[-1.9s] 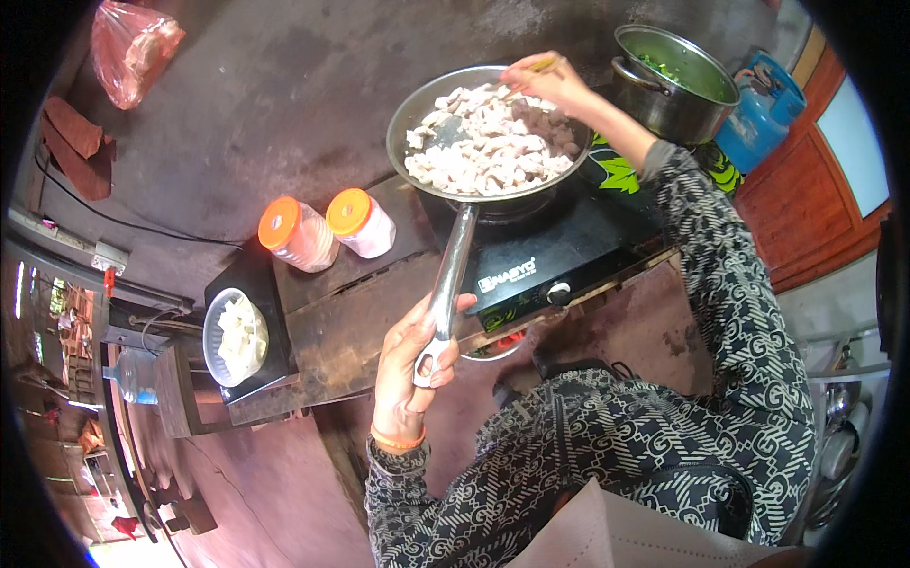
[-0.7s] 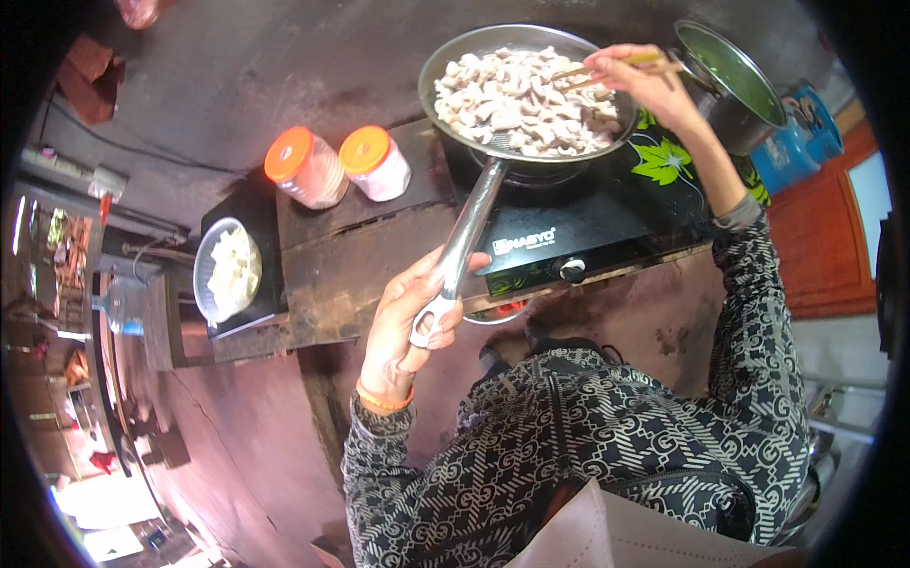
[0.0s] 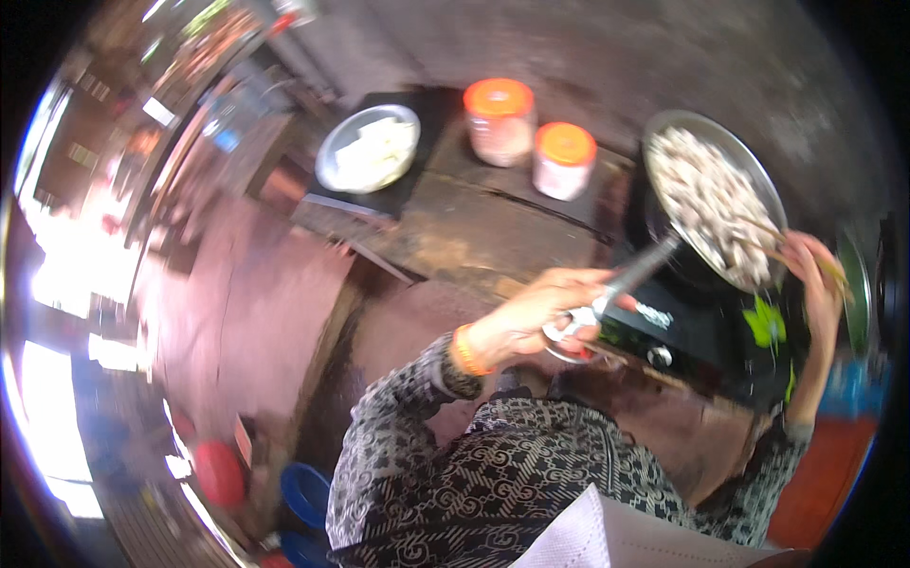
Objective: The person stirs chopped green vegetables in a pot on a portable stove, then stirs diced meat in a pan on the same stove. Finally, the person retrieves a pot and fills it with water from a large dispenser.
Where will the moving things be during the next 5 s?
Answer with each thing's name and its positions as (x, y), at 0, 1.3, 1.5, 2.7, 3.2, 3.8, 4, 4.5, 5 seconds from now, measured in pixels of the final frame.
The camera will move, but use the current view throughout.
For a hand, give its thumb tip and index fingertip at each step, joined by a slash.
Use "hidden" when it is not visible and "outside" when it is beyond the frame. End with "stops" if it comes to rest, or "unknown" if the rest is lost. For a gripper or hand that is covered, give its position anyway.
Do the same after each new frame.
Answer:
wooden chopsticks: (791, 253) (755, 299) hidden hidden hidden hidden hidden hidden hidden
diced meat: (708, 203) (769, 259) stops
left hand: (600, 295)/(623, 281) (635, 294)/(642, 287) (673, 340)/(675, 339) outside unknown
right hand: (803, 244)/(793, 234) (727, 320)/(781, 296) (717, 420)/(758, 409) outside outside outside outside outside outside

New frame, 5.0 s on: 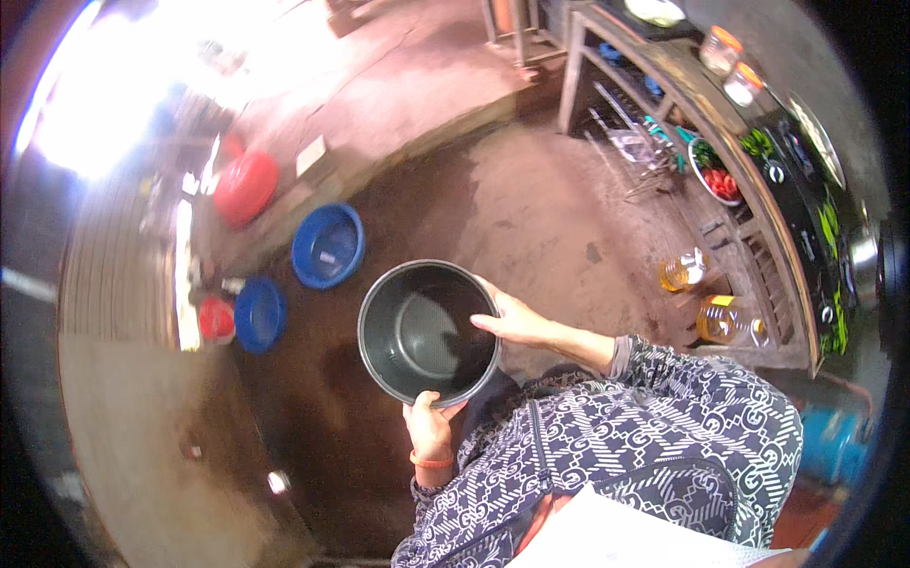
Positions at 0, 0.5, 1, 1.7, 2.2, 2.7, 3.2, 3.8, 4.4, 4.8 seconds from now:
silver pot with black interior: (429, 334) (430, 335) (337, 271) (235, 241) (213, 133) (243, 62) (301, 45) (321, 50) stops
left hand: (432, 396)/(429, 385) (448, 378)/(448, 375) (351, 302)/(364, 298) (250, 247)/(257, 244) (227, 143)/(233, 147) (240, 82)/(242, 81) (286, 58)/(285, 65) (304, 62)/(305, 72) stops
right hand: (470, 325)/(462, 278) (486, 310)/(464, 264) (425, 189)/(424, 195) (270, 95)/(270, 97) (279, 64)/(282, 64) (304, 15)/(310, 19) (329, 21)/(339, 25) (331, 24)/(334, 26) stops

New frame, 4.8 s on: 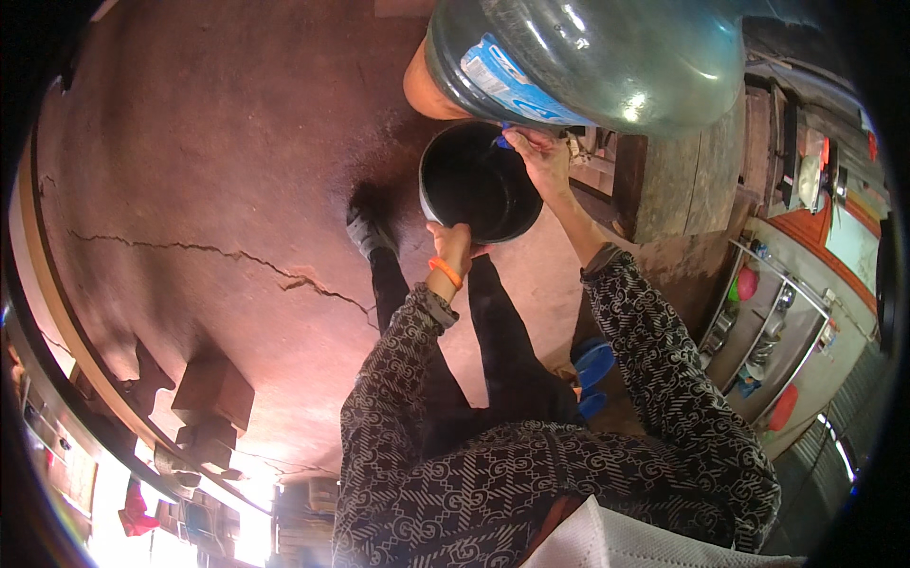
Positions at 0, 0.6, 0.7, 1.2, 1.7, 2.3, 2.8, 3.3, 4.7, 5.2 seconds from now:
silver pot with black interior: (481, 182) (478, 183) (475, 186) (485, 211) (486, 253) (650, 392) (600, 345) (511, 272) (456, 179) (455, 184)
blue dispenser tap: (503, 139) (503, 142) (503, 142) (503, 142) (503, 142) (503, 142) (503, 142) (503, 142) (471, 138) (474, 142)
left hand: (467, 226)/(438, 221) (463, 225)/(423, 215) (458, 230)/(417, 217) (455, 252)/(423, 222) (442, 270)/(439, 264) (647, 340)/(640, 331) (617, 340)/(592, 327) (473, 309)/(478, 302) (453, 220)/(413, 219) (454, 224)/(418, 230)
right hand: (508, 135)/(507, 131) (511, 159)/(511, 154) (484, 173)/(482, 165) (442, 224)/(436, 206) (436, 320)/(435, 301) (665, 397)/(658, 396) (598, 339)/(593, 338) (511, 331)/(508, 310) (470, 129)/(472, 126) (475, 130)/(478, 125)

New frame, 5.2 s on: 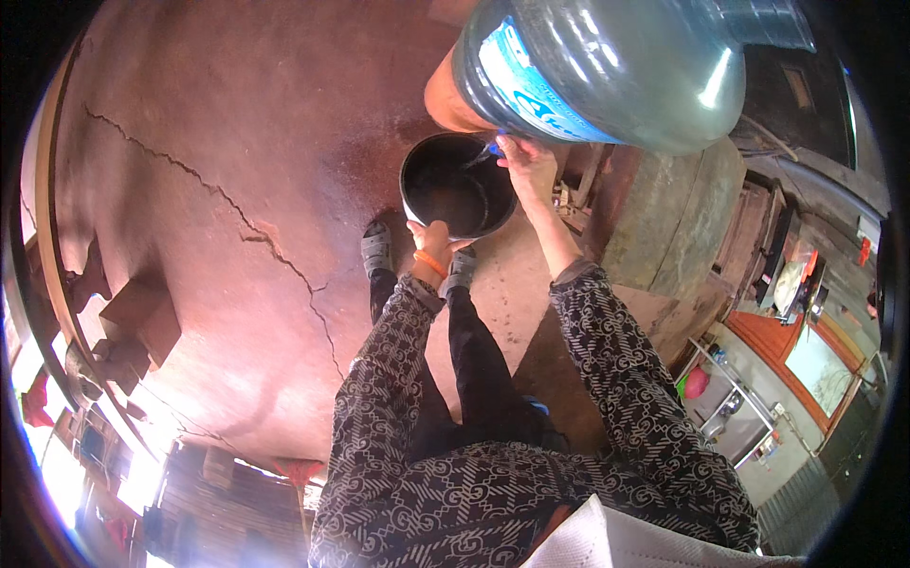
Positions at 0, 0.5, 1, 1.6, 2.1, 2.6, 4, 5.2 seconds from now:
left hand: (445, 224)/(406, 221) (452, 228)/(441, 204) (448, 232)/(431, 209) (445, 224)/(415, 214) (444, 225)/(415, 217) (443, 223)/(421, 218) (450, 228)/(422, 210) (442, 232)/(425, 207)

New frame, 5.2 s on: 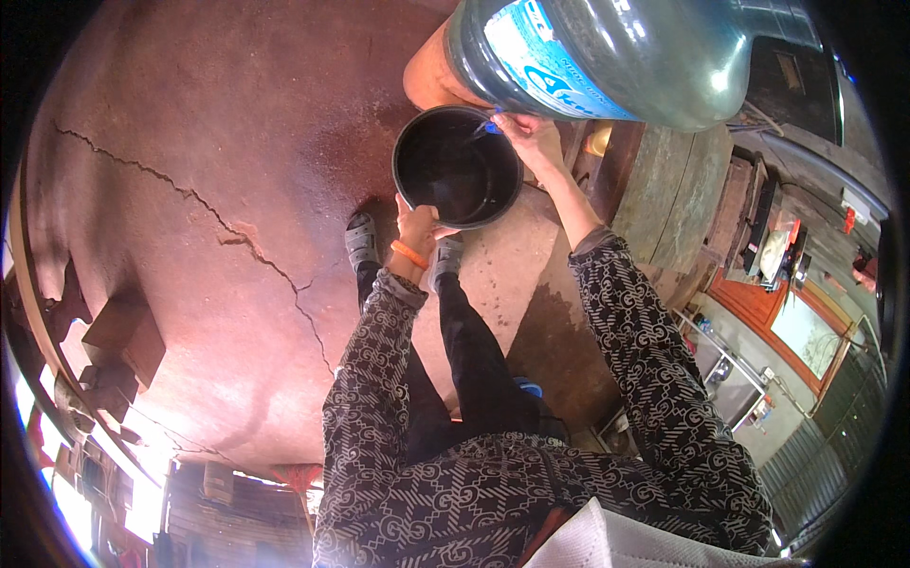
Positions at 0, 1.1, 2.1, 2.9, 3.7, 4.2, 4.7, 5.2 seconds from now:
left hand: (435, 209)/(415, 185) (435, 204)/(397, 191) (437, 198)/(405, 166) (422, 203)/(403, 168) (432, 202)/(403, 170) (426, 205)/(396, 174) (416, 198)/(386, 167) (425, 202)/(411, 160)

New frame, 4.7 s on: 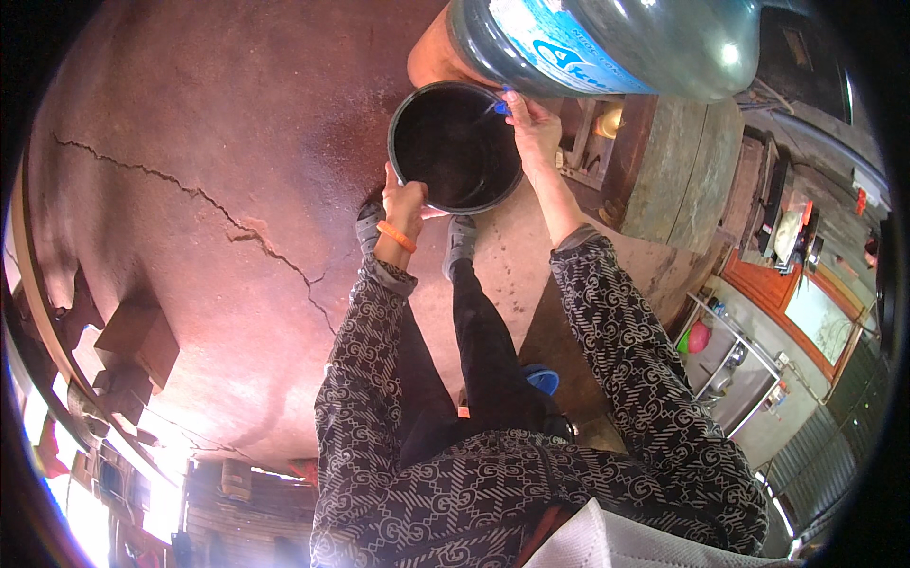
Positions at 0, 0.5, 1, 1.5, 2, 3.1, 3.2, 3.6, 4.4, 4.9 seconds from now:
left hand: (425, 188)/(393, 158) (434, 191)/(418, 150) (429, 190)/(412, 155) (423, 186)/(390, 164) (423, 188)/(391, 170) (435, 185)/(411, 157) (437, 185)/(410, 156) (433, 185)/(410, 159) (429, 185)/(399, 163) (428, 184)/(399, 161)

